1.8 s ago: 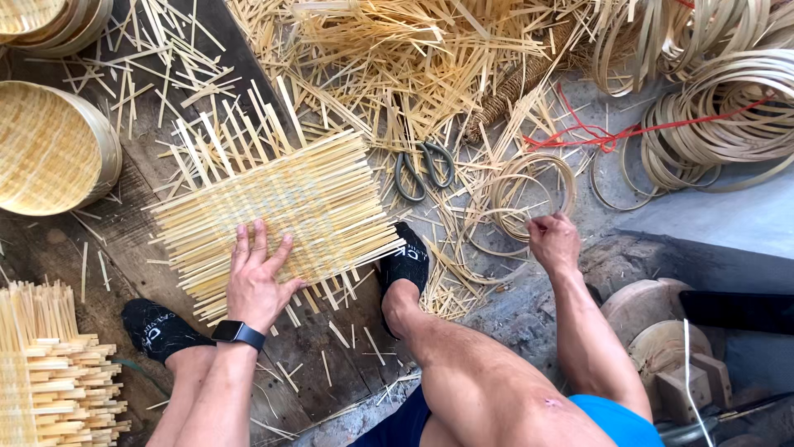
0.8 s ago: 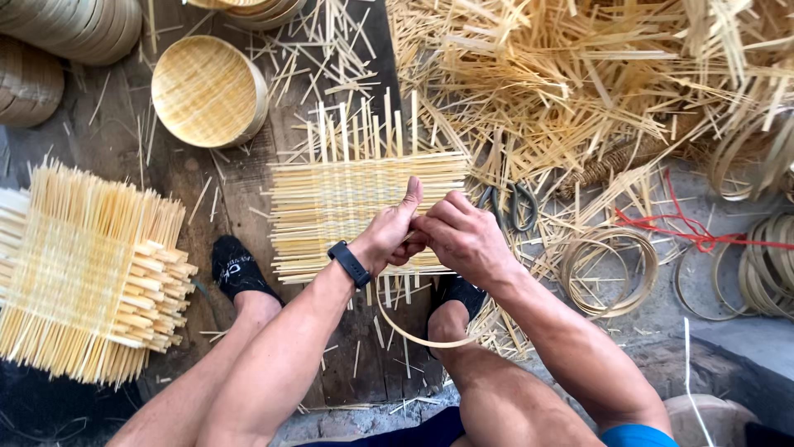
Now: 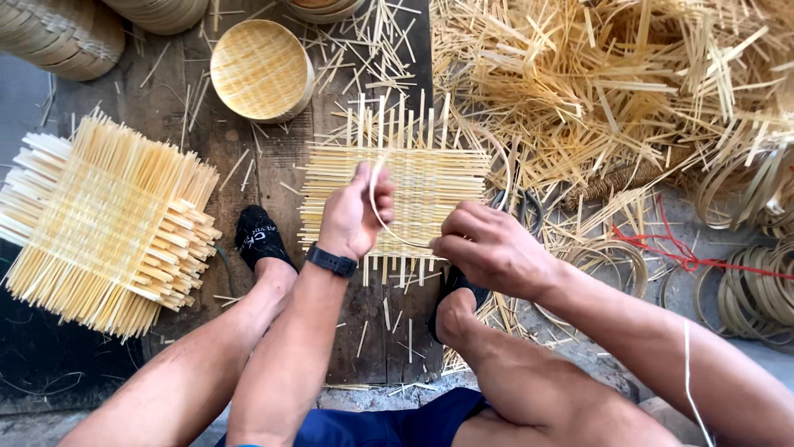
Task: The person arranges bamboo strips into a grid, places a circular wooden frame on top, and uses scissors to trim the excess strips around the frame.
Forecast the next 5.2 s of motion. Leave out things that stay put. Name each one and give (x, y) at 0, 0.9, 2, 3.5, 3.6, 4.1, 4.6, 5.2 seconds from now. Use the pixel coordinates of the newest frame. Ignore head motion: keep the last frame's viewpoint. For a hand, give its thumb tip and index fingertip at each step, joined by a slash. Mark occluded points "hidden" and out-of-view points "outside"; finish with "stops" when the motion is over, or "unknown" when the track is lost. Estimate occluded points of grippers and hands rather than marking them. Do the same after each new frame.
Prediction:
woven bamboo mat: (399, 199) (399, 199) (399, 199) (399, 199) (399, 199) (399, 199) (399, 199) (385, 188)
thin bamboo hoop: (428, 205) (402, 223) (397, 198) stops
left hand: (357, 161)/(385, 173) (344, 171)/(341, 192) (324, 181)/(348, 187) (351, 206)/(343, 197) (351, 205)/(343, 195) (351, 212)/(345, 205) (351, 198)/(345, 199) (367, 167)/(361, 157)
right hand: (441, 253)/(436, 243) (433, 166)/(461, 200) (447, 173)/(443, 171) (441, 195)/(446, 187) (440, 194)/(445, 187) (440, 193)/(446, 186) (436, 194)/(441, 187) (393, 246)/(393, 191)

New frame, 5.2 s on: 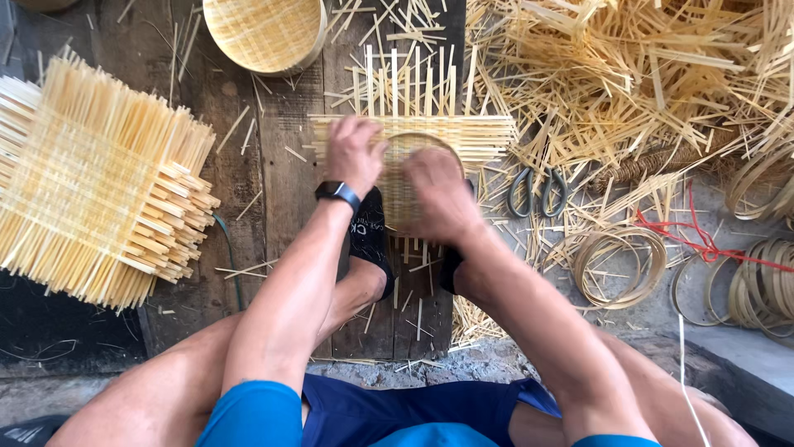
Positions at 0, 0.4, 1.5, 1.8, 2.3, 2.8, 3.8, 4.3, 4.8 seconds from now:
woven bamboo mat: (403, 168) (420, 163) (406, 173) (410, 178) (410, 182) (410, 184) (416, 192) (424, 185) (429, 176)
dark round wooden mold: hidden hidden hidden hidden hidden hidden (417, 191) (425, 186) (433, 176)
large metal scissors: (538, 179) (538, 179) (538, 179) (538, 179) (538, 179) (538, 179) (533, 195) (550, 265) (488, 197)
left hand: (383, 142)/(377, 130) (415, 139)/(412, 129) (408, 130)/(405, 127) (406, 126)/(401, 133) (407, 127)/(396, 140) (414, 155)/(396, 135) (457, 213)/(414, 161) (441, 213)/(448, 160) (447, 207)/(441, 156)
right hand: (409, 231)/(412, 171) (390, 235)/(387, 186) (397, 197)/(397, 160) (417, 130)/(419, 134) (425, 118)/(437, 127) (480, 116)/(484, 123) (526, 225)/(533, 214) (531, 273)/(537, 281) (492, 211)/(512, 197)

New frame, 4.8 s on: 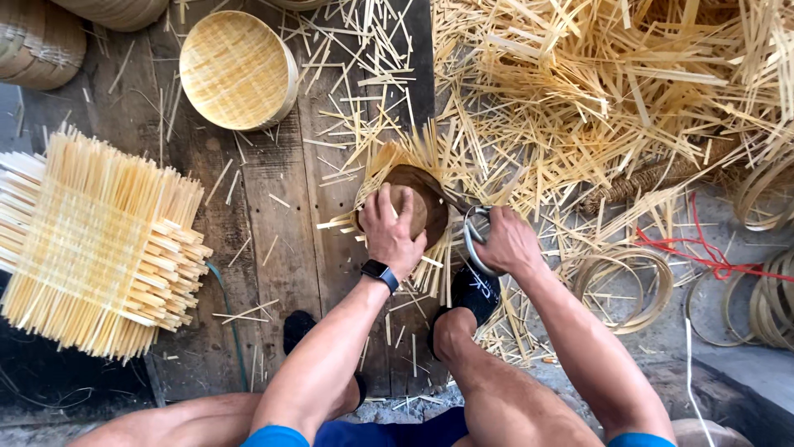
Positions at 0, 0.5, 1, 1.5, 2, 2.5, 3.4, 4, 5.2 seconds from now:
dark round wooden mold: (404, 207) (410, 209) (407, 223) (405, 220) (405, 219) (397, 224) (403, 220) (401, 221) (405, 233)
large metal scissors: (469, 221) (469, 205) (480, 219) (465, 207) (463, 204) (467, 212) (468, 216) (475, 214) (457, 213)
left hand: (423, 236)/(408, 189) (420, 244)/(419, 198) (403, 246)/(425, 208) (431, 228)/(407, 190) (420, 250)/(425, 210) (408, 255)/(421, 216) (419, 252)/(408, 188) (425, 247)/(418, 194) (414, 271)/(430, 218)
right hand: (473, 236)/(496, 219) (473, 221)/(498, 203) (487, 225)/(501, 209) (466, 216)/(492, 198) (477, 223)/(497, 198) (483, 216)/(495, 201) (483, 219)/(495, 209) (484, 218)/(493, 221) (482, 225)/(489, 185)

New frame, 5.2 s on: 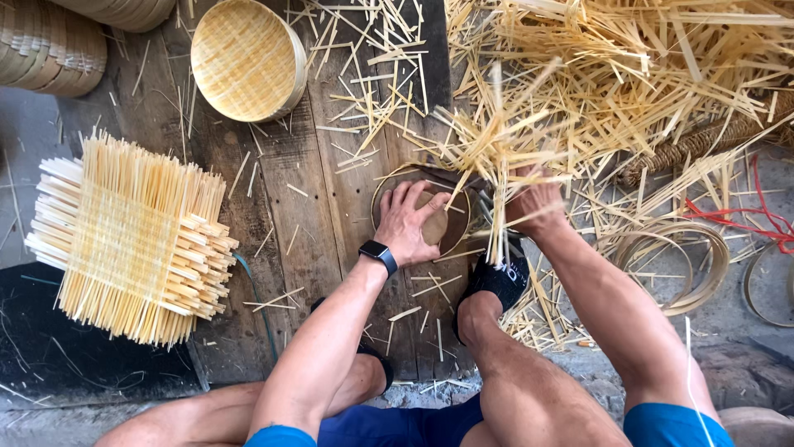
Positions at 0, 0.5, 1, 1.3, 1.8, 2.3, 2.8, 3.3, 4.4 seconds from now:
thin bamboo hoop: (421, 215) (422, 211) (424, 214) (425, 217) (422, 218) (431, 223) (428, 224) (423, 207) (442, 183)
dark round wooden mold: (422, 216) (424, 212) (425, 215) (424, 217) (421, 221) (429, 228) (427, 227) (419, 207) (445, 216)
large metal scissors: (478, 192) (484, 193) (576, 215) (563, 192) (540, 179) (535, 184) stops
left hand: (432, 254)/(447, 199) (433, 252)/(447, 209) (434, 254)/(456, 212) (432, 258)/(455, 215) (415, 181)/(399, 165) (439, 177)/(430, 172) (390, 212)/(382, 206) (375, 216)/(379, 208) (432, 199)/(427, 174)
right hand: (505, 204)/(512, 161) (507, 201)/(514, 182) (559, 225)/(560, 226) (559, 205)/(587, 214) (528, 212)/(549, 207) (472, 210)/(475, 213) (470, 225)/(472, 224) (471, 223)/(464, 225) (430, 214)/(457, 189)

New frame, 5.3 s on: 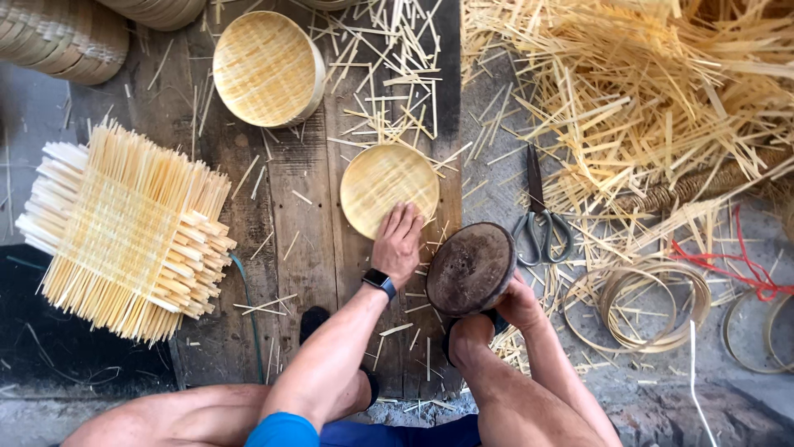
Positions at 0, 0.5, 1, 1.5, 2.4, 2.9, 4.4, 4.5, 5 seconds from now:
woven bamboo mat: (390, 189) (253, 57) (257, 63) (267, 64) stops
thin bamboo hoop: (390, 190) (253, 57) (257, 63) (267, 64) stops
dark round wooden mold: (471, 268) (476, 265) (480, 266) (442, 222) (409, 195) (409, 195) hidden hidden hidden
woven bamboo mat: (120, 231) (120, 231) (120, 231) (120, 231) (114, 225) (30, 110) (410, 192) stops
left hand: (415, 234)/(421, 213) (280, 116)/(287, 103) (286, 119)/(291, 106) (403, 201)/(403, 192) (184, 231)/(179, 226) (87, 217)/(102, 210) (398, 228)/(368, 196) (397, 227)/(369, 196) (408, 246)/(420, 213)
right hand: (503, 280)/(490, 261) (514, 275)/(491, 261) (518, 275)/(494, 262) (482, 217)/(460, 211) (453, 244)/(454, 240) (459, 236)/(452, 232) (440, 231)/(462, 198) stops

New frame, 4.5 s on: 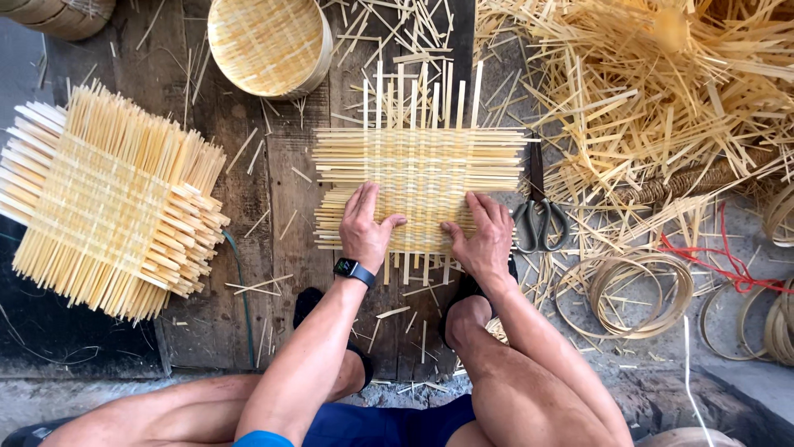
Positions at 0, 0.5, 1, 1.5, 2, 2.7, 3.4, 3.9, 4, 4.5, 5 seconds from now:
woven bamboo mat: (417, 185) (418, 181) (425, 177) (428, 177) (420, 237) stops
thin bamboo hoop: hidden hidden (629, 308) (662, 314) (544, 349) (487, 365) (453, 278) (423, 238) (424, 237) (424, 212) (424, 201)
left hand: (402, 219)/(375, 186) (412, 239)/(425, 207) (422, 245)/(435, 208) (444, 237)/(444, 196) (470, 260)/(484, 258) (422, 207)/(421, 270) (375, 178)/(407, 201) (346, 172)/(360, 190) (353, 173)/(364, 195) (347, 170)/(356, 192) (351, 166)/(363, 184)
right hand: (447, 226)/(471, 193) (444, 223)/(470, 191) (610, 277)/(637, 281) (728, 310)/(734, 303) (547, 274)/(555, 263) (449, 281)/(452, 265) (455, 283)/(469, 273) (509, 177)/(489, 186) (503, 173)/(485, 203) (512, 169)/(501, 208) (510, 165)/(493, 191)

